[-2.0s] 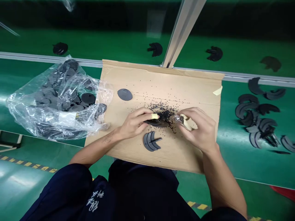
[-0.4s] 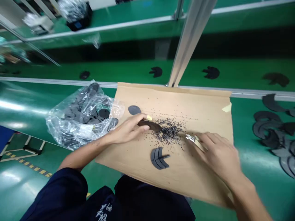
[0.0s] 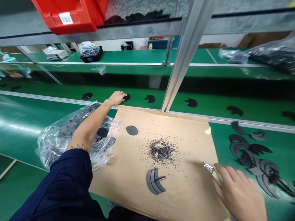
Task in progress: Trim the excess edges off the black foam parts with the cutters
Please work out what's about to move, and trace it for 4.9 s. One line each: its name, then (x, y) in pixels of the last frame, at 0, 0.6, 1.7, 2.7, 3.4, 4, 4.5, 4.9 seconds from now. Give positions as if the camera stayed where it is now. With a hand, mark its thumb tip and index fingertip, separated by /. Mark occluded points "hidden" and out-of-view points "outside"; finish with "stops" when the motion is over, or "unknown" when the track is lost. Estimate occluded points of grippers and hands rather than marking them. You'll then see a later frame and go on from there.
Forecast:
yellow-handled cutters: (213, 173) (204, 166) (180, 149) (167, 154) hidden hidden (164, 156) (166, 160)
rounded black foam assembly: (126, 97) (112, 96) stops
black crescent foam part: (150, 98) (147, 101) (166, 148) (158, 152) hidden hidden (158, 148) (154, 152)
dark oval foam disc: (132, 130) (132, 130) (148, 143) (150, 149) hidden hidden (147, 148) (146, 153)
left hand: (124, 99)/(127, 95) (144, 100)/(145, 99) (151, 144)/(150, 137) (155, 149)/(156, 139) unknown
right hand: (214, 170)/(211, 169) (214, 164)/(206, 165) (168, 148)/(169, 145) (157, 152)/(160, 152) unknown

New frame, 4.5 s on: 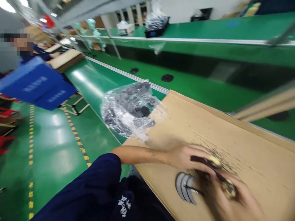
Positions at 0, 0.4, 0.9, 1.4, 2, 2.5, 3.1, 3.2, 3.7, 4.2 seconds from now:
yellow-handled cutters: (229, 188) (226, 193) (224, 192) (235, 196) (241, 198) (231, 192) (227, 190) (227, 190) (234, 200) (220, 206)
black crescent foam part: (214, 169) (206, 170) (206, 175) (209, 182) (213, 178) (207, 175) (205, 175) (205, 176) (203, 175) (205, 173)
dark oval foam disc: (201, 161) (195, 165) (193, 168) (197, 180) (202, 173) (195, 167) (193, 169) (194, 169) (193, 169) (198, 169)
left hand: (214, 176)/(217, 166) (215, 182)/(215, 171) (216, 184)/(212, 174) (214, 180)/(211, 178) (215, 189)/(219, 172) (211, 183)/(221, 175) (211, 184)/(219, 178) (211, 185)/(219, 179) (212, 184)/(218, 178) (198, 164)/(216, 171)
right hand: (213, 171)/(215, 171) (208, 176)/(211, 177) (207, 176)/(209, 177) (216, 184)/(213, 177) (219, 179)/(223, 180) (230, 188)/(222, 176) (229, 184)/(221, 178) (232, 186)/(222, 182) (222, 188)/(219, 185) (222, 194)/(214, 188)

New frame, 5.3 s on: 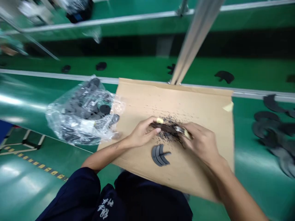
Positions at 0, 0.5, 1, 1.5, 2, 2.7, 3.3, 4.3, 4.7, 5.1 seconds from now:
yellow-handled cutters: (183, 132) (194, 127) (196, 127) (192, 123) (179, 125) (187, 127) (187, 127) stops
black crescent foam part: (167, 128) (135, 65) (120, 70) stops
dark oval foam disc: (157, 126) (131, 64) (117, 70) stops
black crescent foam part: (171, 69) (171, 69) (166, 75) (159, 83) (170, 122) (174, 123) (168, 126) (173, 133) stops
dark oval foam disc: (105, 109) (105, 109) (105, 109) hidden hidden (103, 111) (162, 151) (161, 131) stops
left hand: (160, 129)/(163, 123) (131, 67)/(134, 62) unknown
right hand: (180, 129)/(178, 128) (191, 127)/(191, 120) (196, 126)/(193, 115) (189, 123)/(186, 111) (165, 123)/(170, 121) (174, 123)/(179, 125) (173, 127)/(178, 127) (174, 130)/(176, 128) stops

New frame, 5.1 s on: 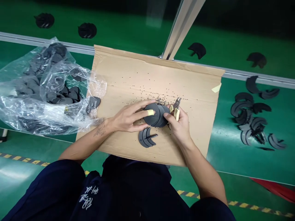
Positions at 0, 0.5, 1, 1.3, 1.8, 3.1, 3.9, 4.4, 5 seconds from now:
yellow-handled cutters: (176, 110) (178, 110) (175, 112) (175, 115) (164, 121) (165, 126) (167, 124) (171, 123) (165, 119)
black crescent foam part: (162, 115) (163, 115) (164, 118) (162, 118) (153, 115) (152, 122) (151, 127) (151, 118) (149, 120)
dark oval foam disc: (152, 114) (152, 114) (154, 115) (152, 116) (146, 116) (143, 121) (144, 132) (142, 120) (140, 120)
left hand: (148, 124)/(156, 112) (148, 123)/(158, 113) (149, 125)/(160, 114) (152, 120)/(153, 107) (148, 117)/(154, 111) (151, 125)/(155, 116) (150, 127)/(150, 123) (152, 124)/(154, 114) (150, 124)/(154, 115)
right hand: (163, 112)/(166, 109) (164, 111)/(167, 108) (158, 114)/(165, 111) (156, 114)/(164, 113) (156, 118)/(155, 116) (153, 121)/(154, 122) (151, 128)/(154, 118) (158, 120)/(159, 115) (168, 113)/(163, 113)

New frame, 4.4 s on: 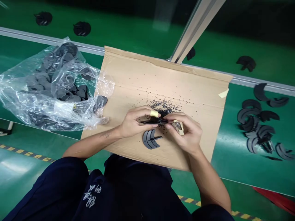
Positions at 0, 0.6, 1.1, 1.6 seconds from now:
yellow-handled cutters: (177, 126) (171, 122) (178, 124) (185, 129)
dark oval foam disc: (148, 122) (147, 121) (151, 120) (153, 118)
left hand: (159, 126)/(161, 116) (157, 127)/(162, 118) (157, 123)/(158, 114) (152, 119)/(160, 116)
right hand: (165, 122)/(166, 118) (174, 117)/(170, 116) (163, 123)/(165, 118) (174, 126)/(168, 121)

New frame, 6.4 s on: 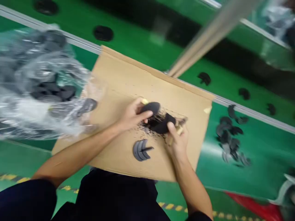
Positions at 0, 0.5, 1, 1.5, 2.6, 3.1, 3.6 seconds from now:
yellow-handled cutters: (180, 126) (182, 130) (179, 132) (179, 132) (179, 136) (176, 140) (176, 141)
black crescent foam part: (164, 124) (172, 128) (168, 129) (169, 129) (168, 129) (167, 137) (166, 139)
dark oval foam disc: (150, 109) (159, 125) (158, 125) (158, 126) (156, 127) (157, 135) (157, 138)
left hand: (160, 114)/(155, 111) (162, 122)/(152, 115) (161, 126)/(155, 115) (162, 127)/(155, 118) (162, 130)/(162, 123) (165, 139)/(174, 130) (165, 140)/(171, 135)
right hand: (171, 122)/(170, 122) (173, 124)/(175, 127) (168, 126)/(170, 130) (168, 125)/(171, 129) (165, 131)/(167, 125) (164, 134)/(164, 132) (164, 135)/(164, 133)

